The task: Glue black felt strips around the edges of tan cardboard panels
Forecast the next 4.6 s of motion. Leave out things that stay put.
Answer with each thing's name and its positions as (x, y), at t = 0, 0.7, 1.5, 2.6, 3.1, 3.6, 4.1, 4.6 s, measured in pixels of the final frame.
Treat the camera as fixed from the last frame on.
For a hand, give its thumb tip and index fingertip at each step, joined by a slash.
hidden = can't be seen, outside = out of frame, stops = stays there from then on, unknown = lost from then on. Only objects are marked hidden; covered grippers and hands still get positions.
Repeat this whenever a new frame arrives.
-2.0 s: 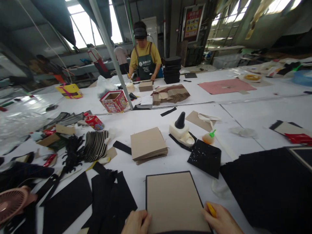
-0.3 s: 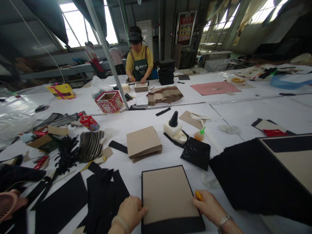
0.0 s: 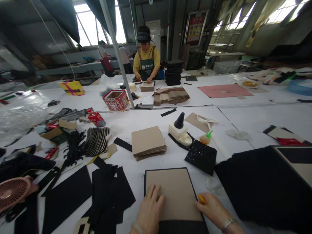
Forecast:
yellow-handled glue brush: (202, 200) (202, 169) (187, 170) hidden hidden (166, 182) (184, 188) (194, 173)
tan cardboard panel: (172, 194) (166, 189) stops
black felt strip: hidden hidden hidden hidden (107, 173) (112, 183) (159, 204) (167, 177)
left hand: (160, 219)/(165, 198) (177, 208)/(174, 191) (173, 208)/(174, 191) (107, 183)/(106, 182) (104, 178)/(103, 181) (106, 187)/(113, 185) (150, 211)/(155, 192) (151, 174)/(148, 169)
right hand: (198, 203)/(202, 209) (198, 158)/(200, 163) (185, 165)/(188, 167) unknown

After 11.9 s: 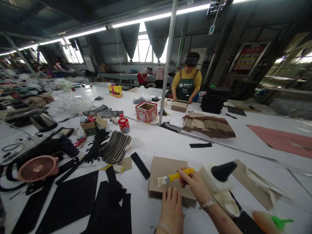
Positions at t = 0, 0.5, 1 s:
yellow-handled glue brush: (175, 176) (169, 155) (198, 169)
left hand: (188, 215)/(180, 190) (182, 203)/(179, 190) (174, 192)/(177, 188)
right hand: (179, 170)/(178, 172) (170, 151)/(170, 153) (198, 170)/(196, 171)

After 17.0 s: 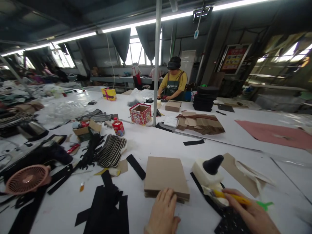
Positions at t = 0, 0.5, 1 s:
yellow-handled glue brush: (226, 196) (155, 173) (173, 156)
left hand: (181, 222)/(177, 197) (183, 211)/(175, 187) (173, 194)/(173, 186)
right hand: (222, 191)/(218, 190) (157, 164)/(158, 168) (175, 150)/(175, 154)

